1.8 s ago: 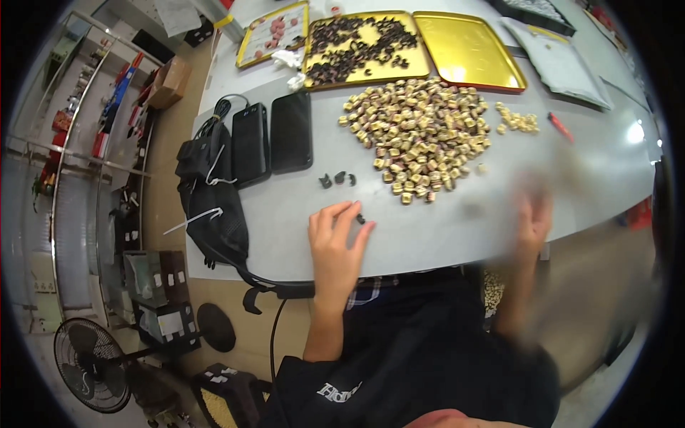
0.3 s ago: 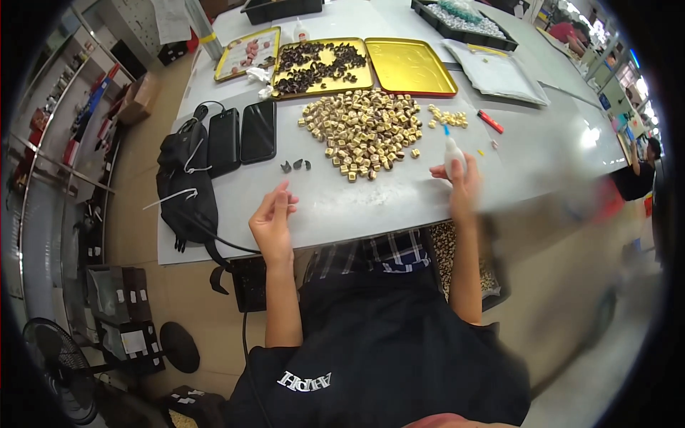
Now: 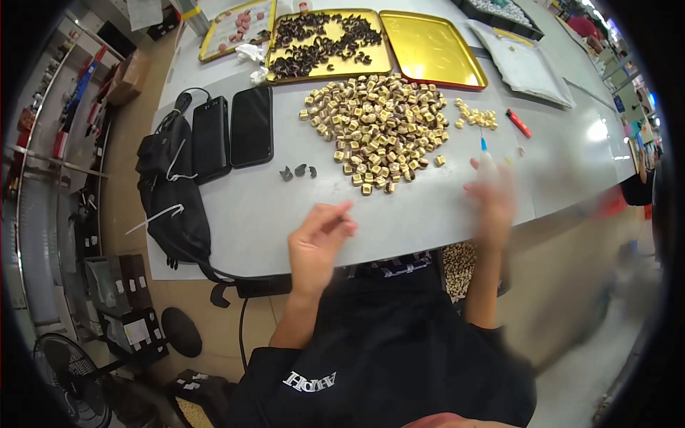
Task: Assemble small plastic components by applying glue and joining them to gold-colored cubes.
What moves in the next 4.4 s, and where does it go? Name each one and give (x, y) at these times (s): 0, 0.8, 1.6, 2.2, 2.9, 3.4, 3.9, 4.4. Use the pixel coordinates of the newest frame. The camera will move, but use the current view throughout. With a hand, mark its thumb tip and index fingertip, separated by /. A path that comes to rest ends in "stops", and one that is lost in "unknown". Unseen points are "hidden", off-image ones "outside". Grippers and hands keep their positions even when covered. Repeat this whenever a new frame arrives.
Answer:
white glue bottle with blue nozzle: (488, 169) (447, 212) (443, 209) (445, 209) (446, 210) (452, 200) (451, 195) (451, 192)
black curved plastic piece: hidden (385, 241) (389, 246) (388, 247) (389, 248) (373, 240) (368, 237) (370, 236)
left hand: (346, 223)/(343, 201) (397, 255)/(386, 226) (400, 267)/(390, 231) (399, 269)/(390, 231) (401, 268)/(390, 231) (392, 265)/(375, 230) (383, 252)/(365, 229) (387, 250)/(372, 227)
right hand: (490, 175)/(487, 161) (483, 209)/(452, 196) (479, 209)/(448, 200) (480, 210)/(449, 200) (483, 220)/(453, 201) (479, 209)/(462, 191) (440, 212)/(452, 184) (478, 139)/(478, 125)

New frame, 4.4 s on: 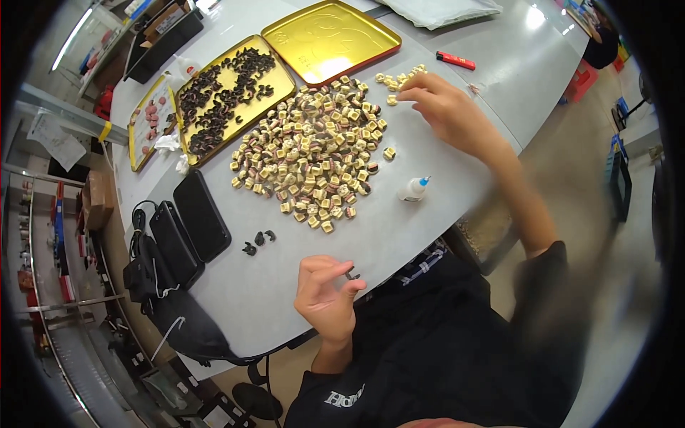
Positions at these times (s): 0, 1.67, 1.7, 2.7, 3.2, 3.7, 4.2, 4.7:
black curved plastic piece: (352, 275) (374, 285) (373, 281) (370, 260) hidden hidden hidden hidden
small cream-gold cube: hidden (381, 284) (381, 282) (371, 266) hidden hidden hidden hidden
black curved plastic piece: (250, 250) (250, 250) (250, 250) (250, 250) (250, 250) (250, 250) (266, 260) (295, 250)
black curved plastic piece: (247, 247) (247, 247) (247, 247) (247, 247) (247, 247) (256, 254) (264, 260) (278, 262)
left hand: (375, 281)/(350, 265) (391, 303)/(372, 270) (390, 303)/(370, 269) (349, 285)/(344, 278) (347, 281)/(342, 276) (260, 255)/(249, 244) (276, 259)/(261, 250) (294, 256)/(285, 250)
right hand: (419, 109)/(411, 96) (385, 285)/(364, 262) (385, 283)/(364, 261) (373, 274)/(362, 246) (345, 223)/(333, 194) (462, 222)/(475, 201) (447, 203)/(462, 167) (411, 208)/(418, 164)

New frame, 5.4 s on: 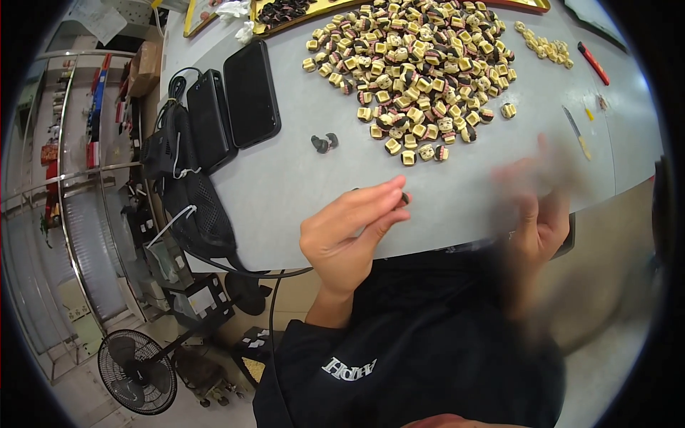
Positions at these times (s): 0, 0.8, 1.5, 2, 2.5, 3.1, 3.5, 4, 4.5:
white glue bottle with blue nozzle: (522, 182) (519, 178) (527, 184) (530, 186) (496, 196) (489, 197) (490, 198) (491, 199) (507, 191)
black curved plastic piece: (405, 199) (405, 223) (403, 228) (417, 217) (413, 225) stops
left hand: (400, 207)/(394, 189) (416, 237)/(395, 230) (420, 255)/(392, 225) (430, 228)/(417, 205) (434, 255)/(415, 205) (435, 261)/(413, 204) (434, 262)/(411, 206) unknown
right hand: (512, 188)/(538, 144) (513, 196)/(516, 158) (545, 193)/(524, 156) (563, 197)/(540, 160) (529, 192)/(501, 162) (518, 196)/(495, 167) (518, 195)/(495, 168) (520, 195)/(499, 165) (534, 192)/(511, 161)

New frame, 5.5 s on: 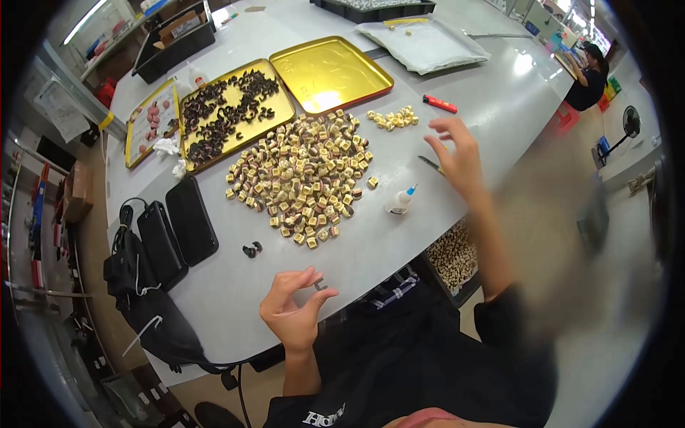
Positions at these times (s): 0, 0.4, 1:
black curved plastic piece: (320, 284) (317, 287) (335, 294)
small cream-gold cube: hidden (411, 122) (368, 281)
left hand: (332, 290)/(310, 268) (328, 291)/(311, 274) (349, 299)/(329, 282)
right hand: (426, 141)/(431, 126) (410, 124)/(415, 118) (369, 290)/(359, 272)

